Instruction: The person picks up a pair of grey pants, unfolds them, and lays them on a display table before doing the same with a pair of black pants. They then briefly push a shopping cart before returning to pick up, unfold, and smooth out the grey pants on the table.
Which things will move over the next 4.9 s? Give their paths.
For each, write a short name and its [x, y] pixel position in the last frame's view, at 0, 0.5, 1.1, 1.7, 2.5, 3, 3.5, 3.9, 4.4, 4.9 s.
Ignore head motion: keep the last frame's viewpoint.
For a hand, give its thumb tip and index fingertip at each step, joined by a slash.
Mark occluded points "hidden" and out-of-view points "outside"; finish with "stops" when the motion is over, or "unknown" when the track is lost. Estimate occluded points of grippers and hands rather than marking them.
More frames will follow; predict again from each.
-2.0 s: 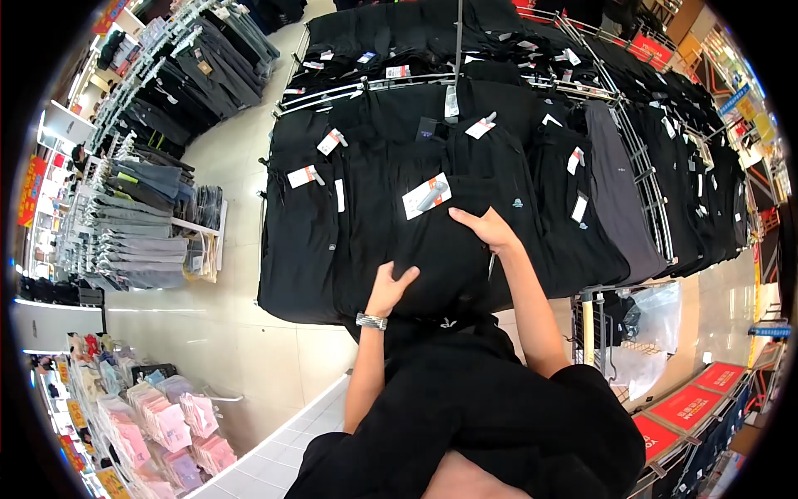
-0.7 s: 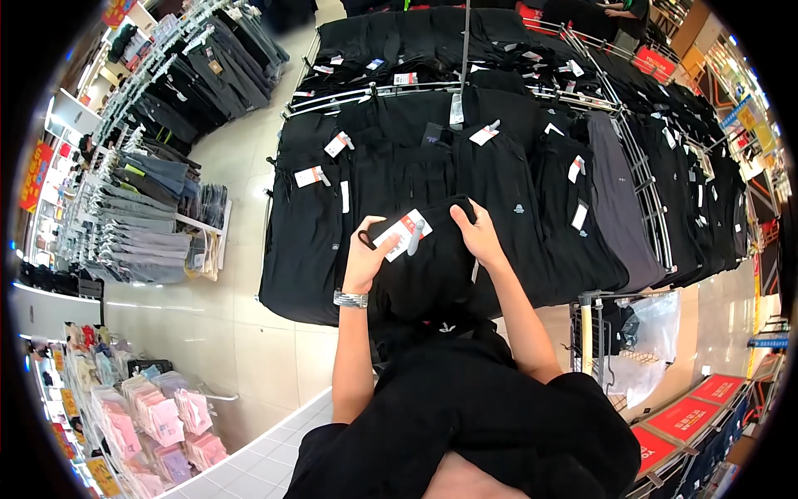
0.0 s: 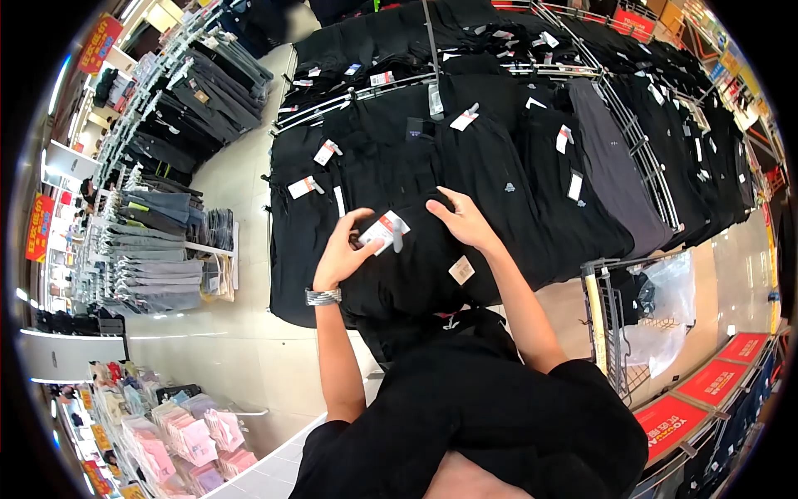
black pants with white logo and large label: [409, 262] [419, 271] [388, 248] [364, 229] [370, 231] [365, 236] [357, 229] [322, 227] [317, 257] [346, 230]
left hand: [381, 241]/[369, 214] [410, 245]/[397, 224] [361, 187]/[338, 185] [270, 128]/[251, 125] [271, 157]/[259, 158] [276, 166]/[265, 169] [263, 153]/[254, 154] [245, 163]/[241, 156] [268, 150]/[255, 134] [310, 123]/[298, 106]
right hand: [427, 202]/[431, 203] [402, 226]/[400, 213] [425, 284]/[429, 269] [474, 274]/[480, 287] [505, 276]/[511, 272] [457, 301]/[462, 299] [468, 301]/[472, 300] [462, 234]/[465, 228] [376, 255]/[347, 268] [404, 262]/[394, 262]

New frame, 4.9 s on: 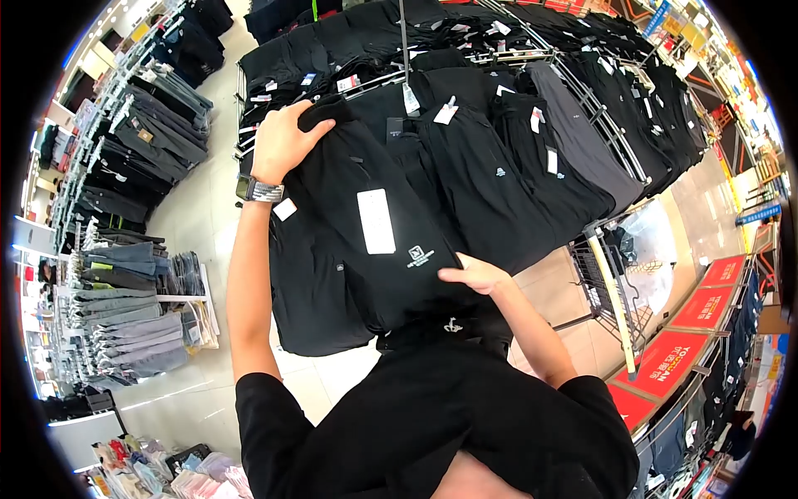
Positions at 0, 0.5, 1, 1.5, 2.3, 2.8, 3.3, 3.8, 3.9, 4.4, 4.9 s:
black pants with white logo and large label: [387, 237] [387, 225] [377, 248] [385, 225] [366, 321] [355, 315] [361, 267] [366, 243] [365, 247] [366, 244] [371, 243]
left hand: [331, 122]/[309, 106] [315, 114]/[293, 97] [269, 140]/[250, 135] [256, 171]/[242, 174] [243, 306]/[221, 287] [265, 253]/[245, 248] [318, 150]/[303, 139] [335, 133]/[319, 107] [333, 153]/[318, 128] [328, 184]/[311, 175] [328, 167]/[318, 165]
right hand: [449, 259]/[429, 262] [439, 245]/[445, 253] [478, 296]/[476, 291] [525, 255]/[524, 253] [514, 278]/[513, 279] [414, 311]/[410, 304] [372, 299]/[364, 306] [403, 273]/[391, 290] [404, 275]/[394, 291] [403, 291]/[401, 296] [406, 291]/[407, 298]

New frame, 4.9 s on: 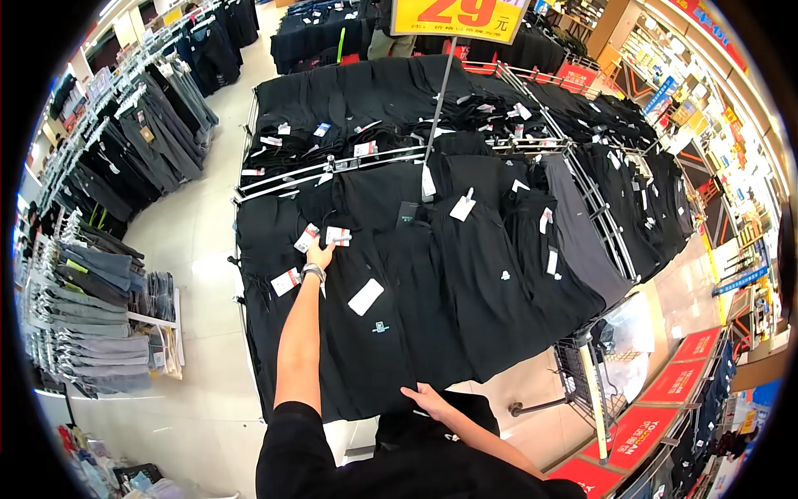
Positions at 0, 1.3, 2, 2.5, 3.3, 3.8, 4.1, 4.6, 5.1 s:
black pants with small square patch: [269, 327] [269, 327] [269, 327] [303, 348] [285, 336] [290, 339] [282, 327] [285, 314] [285, 314]
left hand: [333, 242]/[322, 236] [367, 367]/[358, 374] [351, 346]/[329, 335] [281, 284]/[271, 270] [255, 253]/[249, 252] [269, 278]/[260, 257] [262, 249]/[259, 235] [275, 258]/[262, 238] [319, 389]/[295, 377]
right hand: [402, 387]/[400, 392] [405, 373]/[404, 368] [407, 373]/[415, 353] [408, 371]/[413, 351] [403, 369]/[407, 350] stops

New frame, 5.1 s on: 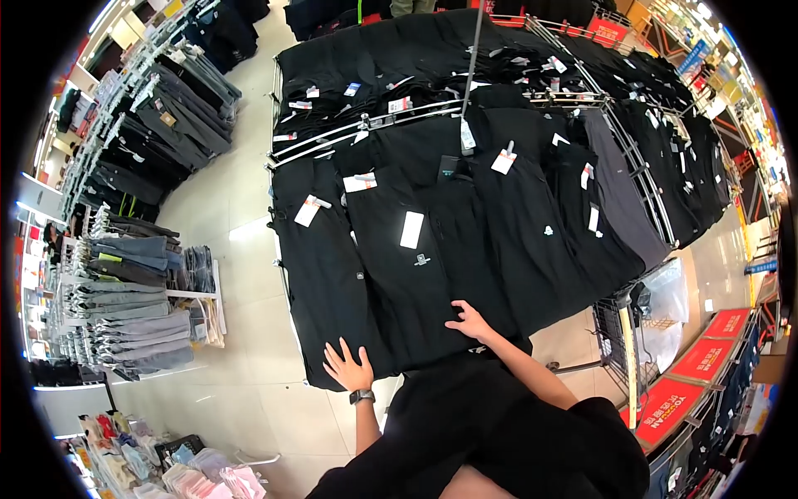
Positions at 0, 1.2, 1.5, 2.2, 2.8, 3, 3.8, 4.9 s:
left hand: [363, 347]/[339, 337] [424, 341]/[415, 323] [413, 342]/[400, 327] [453, 199]/[441, 175] [451, 183]/[440, 164] [449, 186]/[439, 163] [455, 170]/[449, 172] [436, 174]/[427, 170]
right hand: [445, 325]/[453, 303] [448, 349]/[452, 324] [467, 335]/[475, 314] [483, 321]/[492, 307] [482, 319]/[495, 297] [481, 315]/[500, 290] [508, 302]/[511, 302] [514, 292]/[518, 295]

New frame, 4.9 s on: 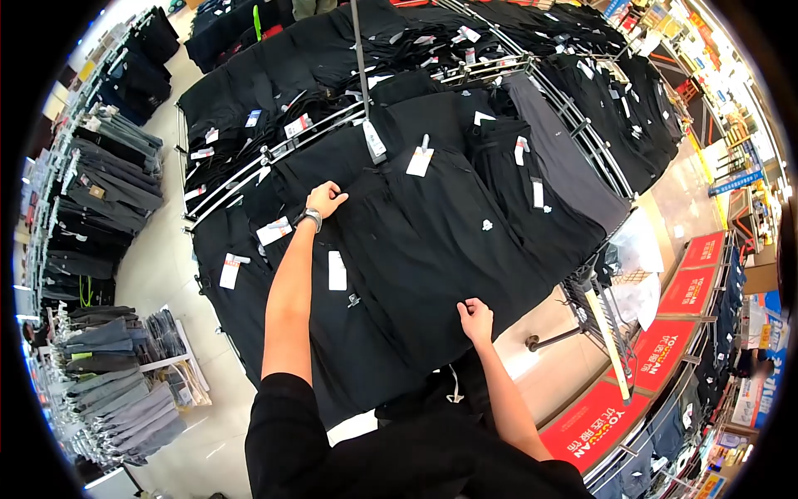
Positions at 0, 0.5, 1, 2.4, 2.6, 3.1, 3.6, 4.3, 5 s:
left hand: [348, 195]/[338, 192] [332, 186]/[327, 186] [370, 187]/[363, 176] [380, 174]/[374, 171] [377, 173]/[372, 165] [356, 232]/[335, 204] [358, 230]/[336, 205] [383, 275]/[375, 251] [445, 195]/[435, 166]
right hand: [461, 303]/[467, 304] [454, 296]/[459, 296] [451, 300]/[456, 303] [455, 299]/[463, 295] [455, 306]/[462, 296] [420, 358]/[436, 314] [428, 358]/[456, 316] [478, 352]/[481, 350] [508, 293]/[541, 290]

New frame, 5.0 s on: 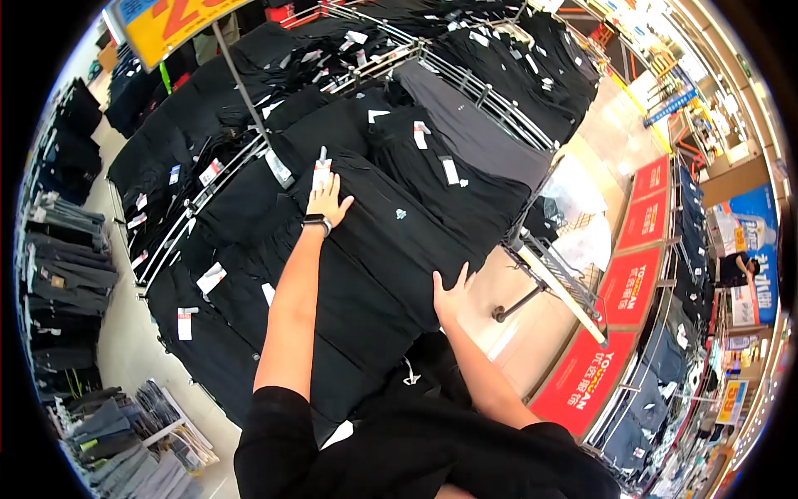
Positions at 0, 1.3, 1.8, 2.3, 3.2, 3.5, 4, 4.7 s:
shopping cart with yellow handle: [559, 240] [559, 240] [558, 245] [550, 262] [557, 250] [560, 244] [570, 216] [586, 191]
left hand: [352, 199]/[336, 174] [372, 367]/[350, 344] [506, 313]/[520, 279] [513, 306]/[506, 292] [525, 288]/[519, 284] [535, 275]/[531, 271] [561, 236]/[557, 233] [583, 192]/[579, 189]
right hand: [436, 274]/[471, 262] [542, 281]/[565, 274] [545, 300]/[553, 301] [532, 328]/[544, 330] [563, 332]/[568, 334] [575, 322]/[577, 323] [596, 282]/[597, 282] [615, 236]/[615, 239]

